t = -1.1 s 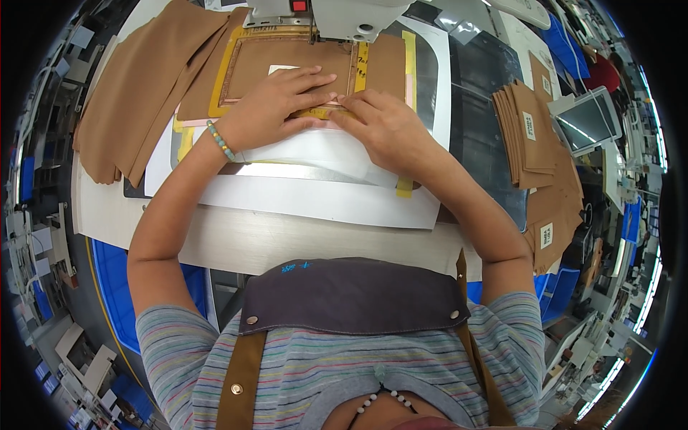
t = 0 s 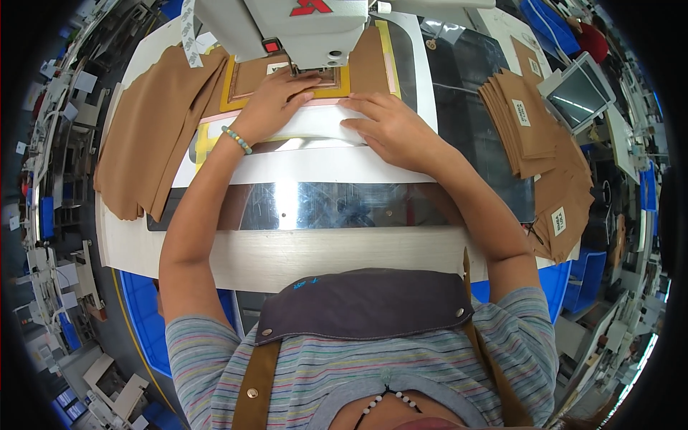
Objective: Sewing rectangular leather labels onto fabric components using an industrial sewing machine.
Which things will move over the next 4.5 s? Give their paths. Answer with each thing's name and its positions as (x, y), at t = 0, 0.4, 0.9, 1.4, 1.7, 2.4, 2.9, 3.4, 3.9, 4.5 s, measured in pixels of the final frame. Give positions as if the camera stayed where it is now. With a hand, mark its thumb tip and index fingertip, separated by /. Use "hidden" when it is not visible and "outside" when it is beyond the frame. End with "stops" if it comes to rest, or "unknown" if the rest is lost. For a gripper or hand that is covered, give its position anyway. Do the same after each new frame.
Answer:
brown fabric panel with white label: (296, 71) (296, 75) (296, 75) (296, 75) (381, 76) (373, 71) (192, 152) (163, 295) (179, 312) hidden
white paper strip: (306, 124) (306, 124) (306, 124) (306, 124) (306, 124) (382, 125) (412, 122) (444, 120) (443, 114) (463, 123)
left hand: (307, 97)/(311, 80) (225, 81)/(230, 68) (206, 84)/(209, 66) (238, 74)/(234, 56) (293, 68)/(287, 56) (280, 62)/(266, 60) (105, 168)/(99, 162) (173, 338)/(164, 338) (120, 295)/(116, 293) (417, 159)/(420, 82)
right hand: (363, 133)/(346, 123) (361, 130)/(344, 121) (380, 160)/(382, 109) (383, 172)/(388, 119) (436, 109)/(441, 84) (446, 147)/(453, 136) (493, 119)/(494, 118) (530, 105)/(520, 99) (519, 86)/(514, 75) (527, 75)/(491, 76)

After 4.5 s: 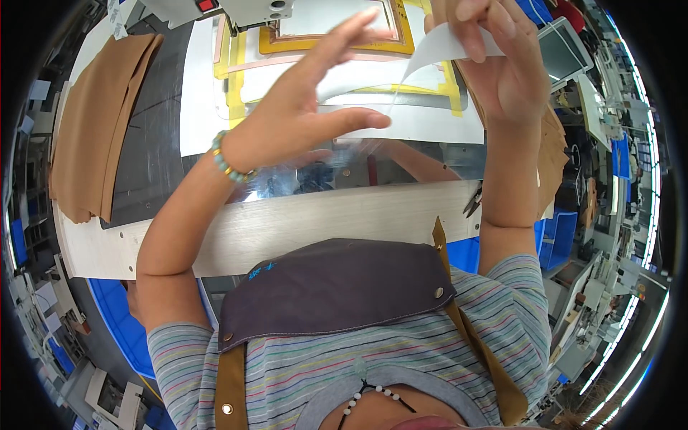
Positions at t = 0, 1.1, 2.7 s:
white paper strip: (432, 48) (340, 104) (295, 37)
left hand: (375, 110)/(376, 27) (329, 118)/(326, 106) (274, 89)/(265, 53)
right hand: (505, 15)/(460, 16) (351, 120)/(328, 78) (305, 35)/(303, 34)

